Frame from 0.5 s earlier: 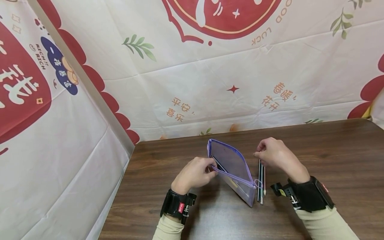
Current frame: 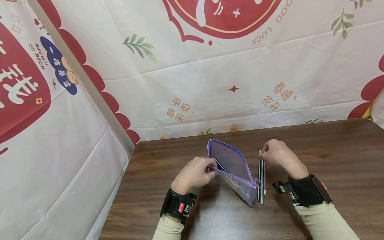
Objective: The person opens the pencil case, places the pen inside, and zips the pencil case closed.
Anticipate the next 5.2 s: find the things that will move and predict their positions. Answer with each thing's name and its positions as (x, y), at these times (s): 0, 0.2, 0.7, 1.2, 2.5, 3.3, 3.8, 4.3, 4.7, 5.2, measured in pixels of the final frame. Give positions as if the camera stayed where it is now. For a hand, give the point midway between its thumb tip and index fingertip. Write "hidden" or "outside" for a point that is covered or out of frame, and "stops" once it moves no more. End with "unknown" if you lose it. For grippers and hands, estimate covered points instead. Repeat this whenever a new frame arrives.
red pencil: (265, 171) (265, 171) (265, 171) (265, 171) (269, 172) (268, 168) (265, 162) (262, 154) (262, 150) (261, 145)
right hand: (267, 158) (269, 159) (271, 161) (273, 162) (273, 164) (269, 162) (268, 153) (266, 146) (266, 142) (266, 137)

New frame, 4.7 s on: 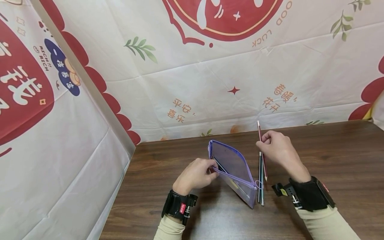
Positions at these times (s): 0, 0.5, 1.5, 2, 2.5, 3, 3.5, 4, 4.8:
red pencil: (262, 151) (261, 146) (261, 140) (260, 139) (258, 139) (253, 141) (249, 141) (243, 146) (239, 154)
right hand: (267, 143) (267, 138) (267, 134) (267, 133) (263, 134) (259, 135) (255, 137) (249, 142) (243, 152)

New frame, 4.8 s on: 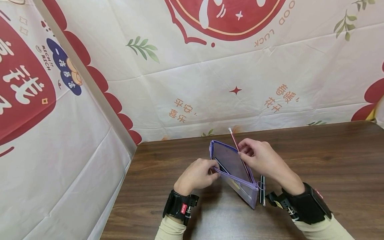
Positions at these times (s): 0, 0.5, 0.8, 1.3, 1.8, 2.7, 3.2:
red pencil: (241, 155) (239, 158) (239, 159) (232, 174) stops
right hand: (245, 153) (243, 155) (242, 156) (243, 156) (253, 157) (263, 161) (269, 166)

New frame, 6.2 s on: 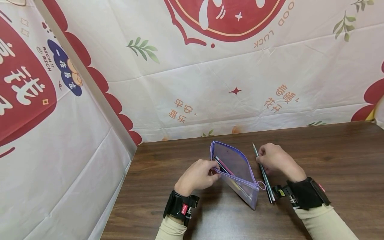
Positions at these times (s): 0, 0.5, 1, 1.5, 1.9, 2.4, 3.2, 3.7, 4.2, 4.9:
teal pencil: (263, 172) (262, 166) (262, 162) (262, 156) (261, 150) (261, 143) (262, 140) (259, 140) (252, 143) (245, 152)
right hand: (264, 160) (263, 154) (262, 148) (263, 142) (264, 137) (266, 132) (267, 128) (264, 129) (256, 133) (248, 143)

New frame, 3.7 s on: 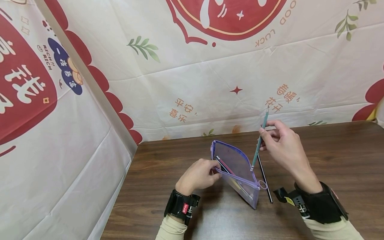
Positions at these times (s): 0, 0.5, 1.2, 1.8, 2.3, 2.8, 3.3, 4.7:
teal pencil: (260, 139) (253, 142) (246, 151) (242, 157) (240, 159) (239, 162) (239, 163) hidden
right hand: (265, 129) (257, 133) (248, 142) (243, 148) (241, 152) (239, 156) (240, 159) (259, 155)

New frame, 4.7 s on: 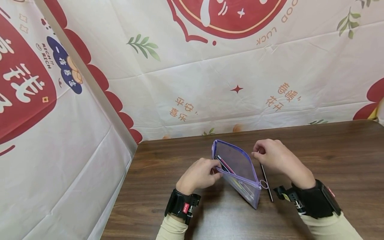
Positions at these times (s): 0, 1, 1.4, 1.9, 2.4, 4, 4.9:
black pencil: (265, 176) (265, 176) (265, 176) (265, 176) (265, 176) (267, 174) (268, 161)
right hand: (259, 154) (266, 165) (268, 166) (269, 167) (269, 168) (267, 166) (267, 152)

